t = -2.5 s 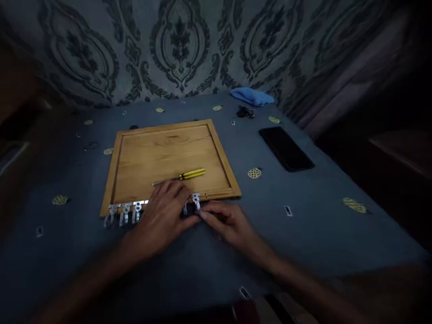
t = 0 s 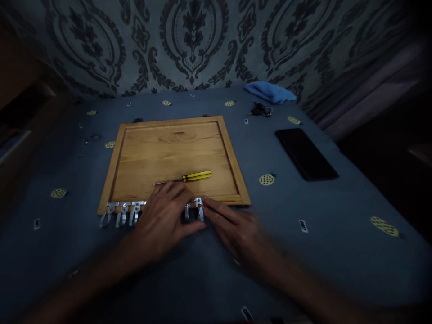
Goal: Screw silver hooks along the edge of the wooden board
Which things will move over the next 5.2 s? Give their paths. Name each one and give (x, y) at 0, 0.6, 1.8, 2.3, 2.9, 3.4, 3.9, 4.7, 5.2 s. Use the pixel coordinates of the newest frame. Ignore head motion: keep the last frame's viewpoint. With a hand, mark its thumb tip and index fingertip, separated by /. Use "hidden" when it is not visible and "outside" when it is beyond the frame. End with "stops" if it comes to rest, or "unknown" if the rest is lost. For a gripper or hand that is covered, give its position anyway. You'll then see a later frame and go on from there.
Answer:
left hand: (202, 223)/(196, 205) (195, 221)/(192, 206) (204, 225)/(200, 203) (206, 227)/(198, 203) (205, 225)/(198, 203) (205, 225)/(199, 205) (205, 226)/(199, 205) (188, 221)/(192, 204) (190, 223)/(189, 207)
right hand: (216, 222)/(197, 209) (218, 222)/(198, 209) (221, 220)/(199, 207) (219, 221)/(199, 206) (224, 216)/(207, 210) (221, 217)/(200, 208) stops

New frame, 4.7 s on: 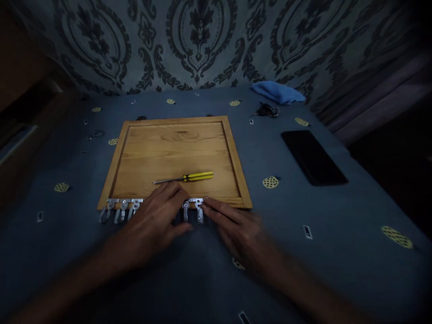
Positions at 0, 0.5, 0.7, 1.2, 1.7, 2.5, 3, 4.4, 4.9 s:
silver hook rail: (155, 202) (155, 203) (155, 203) (154, 203) (155, 203) (154, 203) (155, 203) (168, 198) hidden
left hand: (188, 220)/(192, 204) (189, 223)/(189, 207) (188, 222)/(190, 205) (204, 226)/(198, 200) (206, 227)/(200, 202) (205, 226)/(199, 203) (204, 227)/(200, 203) (209, 217)/(204, 194) unknown
right hand: (220, 220)/(198, 207) (220, 220)/(199, 207) (220, 220)/(199, 208) (217, 221)/(200, 208) (217, 222)/(200, 209) (218, 222)/(199, 208) (219, 221)/(199, 208) (112, 154)/(111, 158) (90, 160)/(90, 151)

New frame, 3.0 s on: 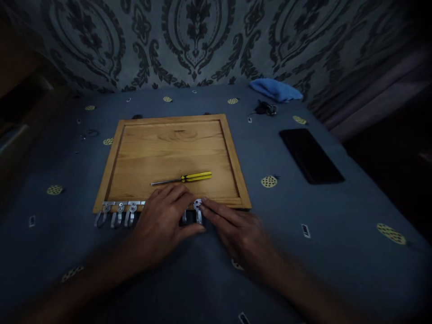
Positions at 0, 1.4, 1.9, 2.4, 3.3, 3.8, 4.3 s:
silver hook rail: (153, 204) (166, 199) hidden hidden (152, 204) stops
left hand: (203, 228)/(198, 204) (208, 217)/(203, 194) unknown
right hand: (217, 222)/(197, 209) (107, 155)/(106, 159) (84, 161)/(84, 151) (75, 155)/(79, 148) (197, 201)/(199, 201) (198, 201)/(195, 200) (199, 200)/(193, 200)

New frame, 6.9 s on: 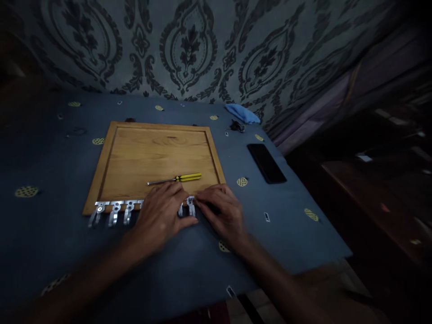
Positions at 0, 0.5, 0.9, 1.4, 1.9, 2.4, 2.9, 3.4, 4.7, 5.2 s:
yellow and black screwdriver: (179, 179) (179, 179) (179, 179) (179, 179) (179, 179) (179, 179) (179, 179) (182, 179) (216, 177) (215, 182)
right hand: (197, 201)/(193, 198) (197, 201)/(190, 199) (195, 201)/(187, 199) (193, 198)/(186, 194) (193, 198)/(191, 194) (193, 198)/(187, 196) (197, 195)/(194, 191) (194, 182)/(189, 179) (215, 173)/(215, 175) (208, 179)/(211, 179)

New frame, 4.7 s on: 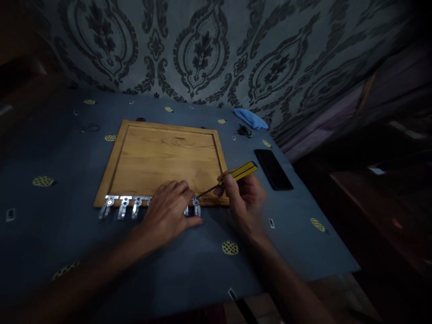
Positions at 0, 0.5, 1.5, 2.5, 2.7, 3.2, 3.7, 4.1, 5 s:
yellow and black screwdriver: (225, 179) (223, 183) (214, 177) (218, 179) (221, 183) (223, 186) (224, 184) (224, 183) (218, 182)
right hand: (223, 175)/(223, 178) (216, 180)/(219, 181) (213, 176)/(207, 168) (221, 178)/(213, 168) (217, 182)/(218, 178) (217, 184)/(220, 179) (224, 179)/(221, 176) (224, 177)/(222, 179) (215, 185)/(212, 172)

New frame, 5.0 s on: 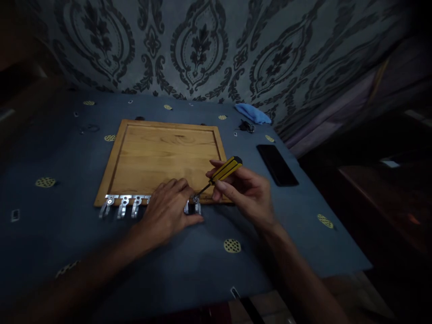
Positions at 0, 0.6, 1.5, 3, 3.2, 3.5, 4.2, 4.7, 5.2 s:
right hand: (214, 181)/(211, 169) (211, 180)/(222, 175) (208, 184)/(208, 174) (207, 189)/(206, 183) (209, 186)/(203, 179) (208, 187)/(209, 177) (205, 183)/(213, 177) (207, 186)/(207, 179) (207, 187)/(204, 178)

